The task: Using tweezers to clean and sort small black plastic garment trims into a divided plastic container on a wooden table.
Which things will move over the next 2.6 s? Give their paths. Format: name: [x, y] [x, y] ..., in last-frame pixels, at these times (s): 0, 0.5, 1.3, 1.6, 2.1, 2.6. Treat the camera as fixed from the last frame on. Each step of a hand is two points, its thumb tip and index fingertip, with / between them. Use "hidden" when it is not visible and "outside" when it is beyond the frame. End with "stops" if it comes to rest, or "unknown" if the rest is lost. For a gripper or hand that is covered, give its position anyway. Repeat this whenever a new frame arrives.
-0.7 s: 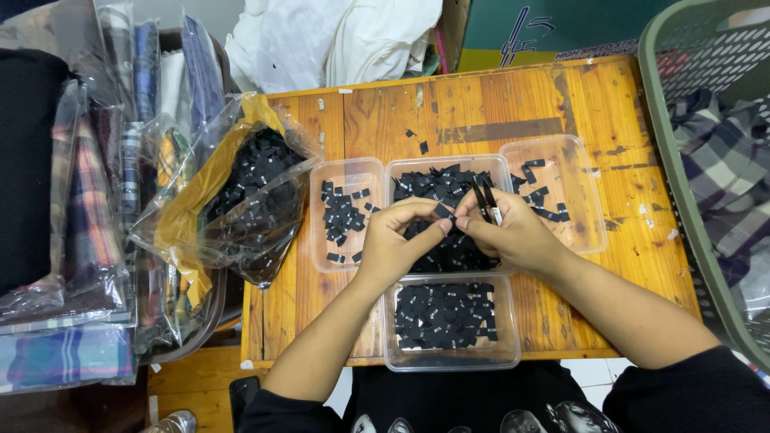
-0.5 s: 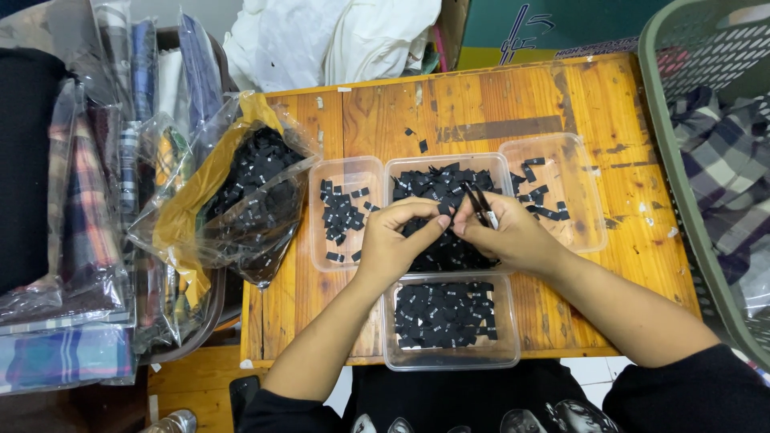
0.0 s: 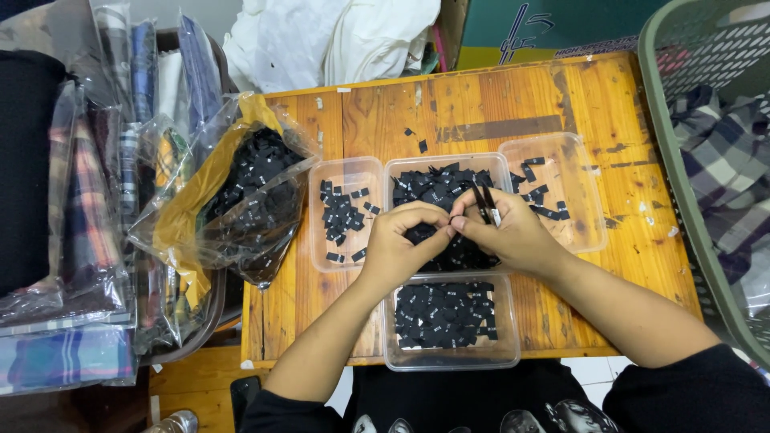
black tweezer-like snips: [487, 206] [488, 201] [469, 223] stops
left hand: [454, 230]/[451, 228] [452, 225]/[449, 222] [439, 214]/[440, 212] [441, 217]/[442, 213] stops
right hand: [452, 221]/[449, 212] [457, 215]/[455, 211] [473, 200]/[453, 240] [463, 207]/[458, 247] [461, 205]/[466, 246] [460, 207]/[471, 242]

